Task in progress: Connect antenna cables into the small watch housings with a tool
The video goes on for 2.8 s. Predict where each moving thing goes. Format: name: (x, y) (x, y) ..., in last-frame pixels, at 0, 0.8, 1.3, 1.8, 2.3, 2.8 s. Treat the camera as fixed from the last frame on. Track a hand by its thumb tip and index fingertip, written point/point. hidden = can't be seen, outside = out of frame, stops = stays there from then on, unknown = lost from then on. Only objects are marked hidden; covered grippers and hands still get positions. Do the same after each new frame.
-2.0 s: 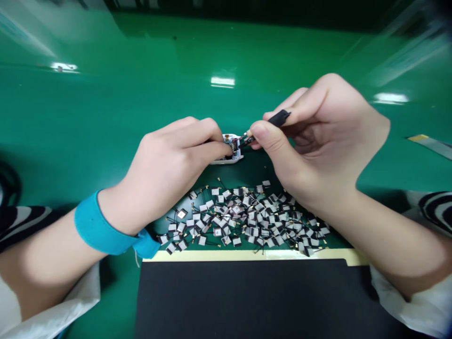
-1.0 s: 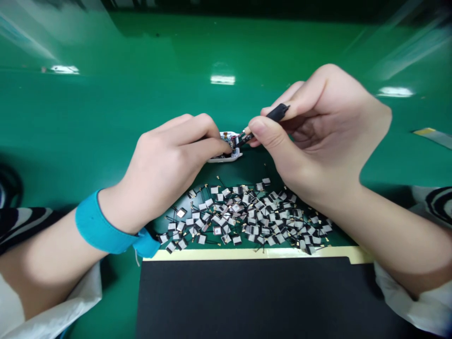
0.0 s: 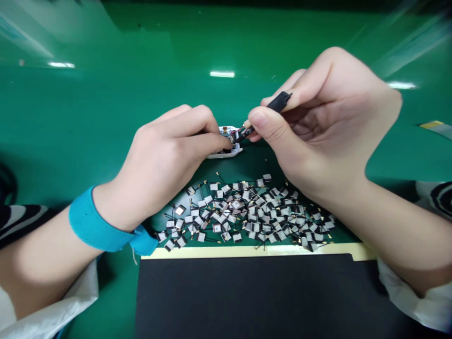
black pressing tool: (263, 117) (262, 118) (258, 124) (250, 129) (245, 142) (242, 140)
left hand: (224, 144)/(230, 149) (225, 144)/(229, 149) (224, 144)/(230, 148) (225, 145)/(229, 149) (222, 145)/(217, 154) (219, 146)/(217, 154)
right hand: (261, 109)/(296, 127) (257, 111)/(292, 129) (237, 133)/(286, 140) (227, 144)/(267, 142) (232, 145)/(254, 157) (226, 141)/(257, 156)

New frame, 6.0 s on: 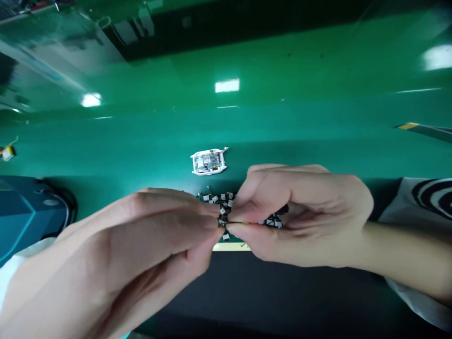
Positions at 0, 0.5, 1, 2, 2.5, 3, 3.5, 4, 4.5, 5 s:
black pressing tool: hidden hidden hidden (233, 148) (237, 148) (238, 148) (239, 148) (239, 148) (240, 148) (248, 143)
small antenna with cable: (224, 222) (221, 222) (223, 200) hidden hidden hidden hidden hidden hidden hidden
right hand: (224, 223)/(266, 237) (226, 225)/(256, 235) (225, 202)/(245, 212) (224, 168)/(212, 147) (224, 167)/(215, 143) (227, 165)/(217, 142) (227, 167)/(220, 144) (227, 166)/(220, 144) (225, 165)/(220, 144) (246, 145)/(228, 144)

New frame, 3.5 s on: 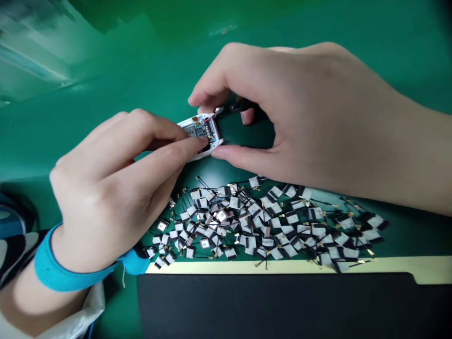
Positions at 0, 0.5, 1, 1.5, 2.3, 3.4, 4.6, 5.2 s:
white watch housing with circuit board: (200, 136) (201, 135) (201, 135) (188, 133) (174, 139) (173, 146) (179, 132) (158, 133)
black pressing tool: (240, 105) (242, 104) (243, 104) (261, 82) (209, 102) (194, 127) hidden hidden
left hand: (192, 163)/(206, 145) (191, 157)/(206, 145) (189, 153)/(207, 147) (192, 158)/(209, 145) (184, 152)/(202, 147) (186, 153)/(200, 161) (207, 168)/(210, 118) (185, 159)/(183, 78)

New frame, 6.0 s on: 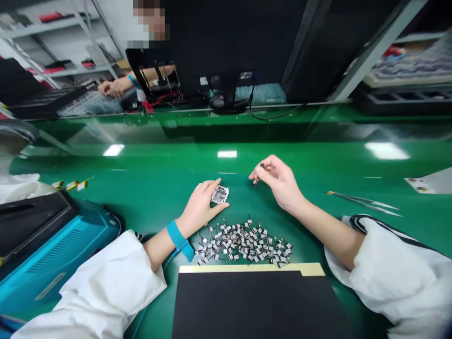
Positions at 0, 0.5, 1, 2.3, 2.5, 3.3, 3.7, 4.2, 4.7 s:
white watch housing with circuit board: (220, 194) (230, 196) (230, 193) (231, 189) (231, 189) (227, 191) (231, 192) stops
black pressing tool: (258, 173) hidden hidden hidden hidden hidden hidden hidden (267, 201)
left hand: (229, 205)/(222, 181) (228, 203)/(235, 178) (230, 201)/(230, 173) (232, 199)/(227, 174) (231, 199)/(227, 176) (230, 200)/(225, 178) (233, 201)/(230, 179) (234, 200)/(231, 181) (232, 197)/(231, 178)
right hand: (254, 171)/(259, 174) (233, 199)/(232, 196) (229, 187)/(233, 190) (229, 182)/(229, 186) (228, 181)/(230, 187) (232, 191)/(225, 187) (230, 187)/(232, 189) (226, 190)/(233, 190) (271, 205)/(263, 203)

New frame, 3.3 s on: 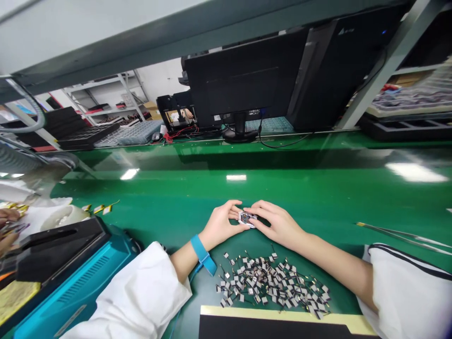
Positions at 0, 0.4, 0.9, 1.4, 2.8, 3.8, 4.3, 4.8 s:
white watch housing with circuit board: (246, 218) (250, 220) (250, 220) (251, 217) (203, 240) (200, 245) (199, 248) (195, 257)
metal tweezers with yellow end: (405, 237) (405, 237) hidden hidden (255, 222) (269, 232) (269, 234) (271, 263)
left hand: (251, 229)/(243, 205) (254, 229)/(249, 206) (255, 228)/(250, 208) (252, 225)/(250, 205) (211, 254)/(197, 224) (208, 266)/(200, 259) (207, 272)/(204, 265) (209, 278)/(195, 263)
right hand: (252, 219)/(244, 214) (249, 214)/(251, 216) (245, 217)/(253, 218) (297, 236)/(287, 234) (218, 242)/(211, 238) (218, 255)/(213, 249) (216, 253)/(213, 247) (226, 274)/(207, 271)

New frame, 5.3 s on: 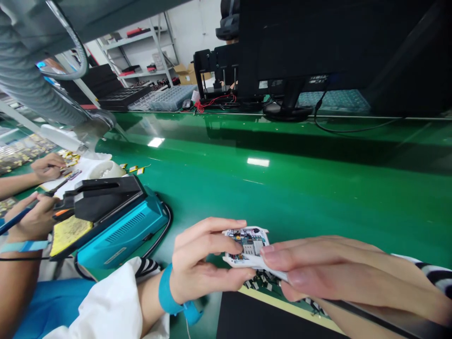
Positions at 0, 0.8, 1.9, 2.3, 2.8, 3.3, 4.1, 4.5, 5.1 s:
white watch housing with circuit board: (246, 247) (249, 253) (245, 249) (242, 241) (251, 168) (234, 151) (229, 151) stops
metal tweezers with yellow end: hidden hidden (375, 307) (363, 266) (387, 141) outside outside outside outside
left hand: (258, 277)/(240, 251) (263, 285)/(244, 250) (258, 277)/(241, 252) (251, 261)/(239, 246) (251, 173)/(248, 172) (230, 153)/(228, 138) (209, 146)/(206, 145) (203, 139)/(200, 139) (314, 204)/(298, 213)

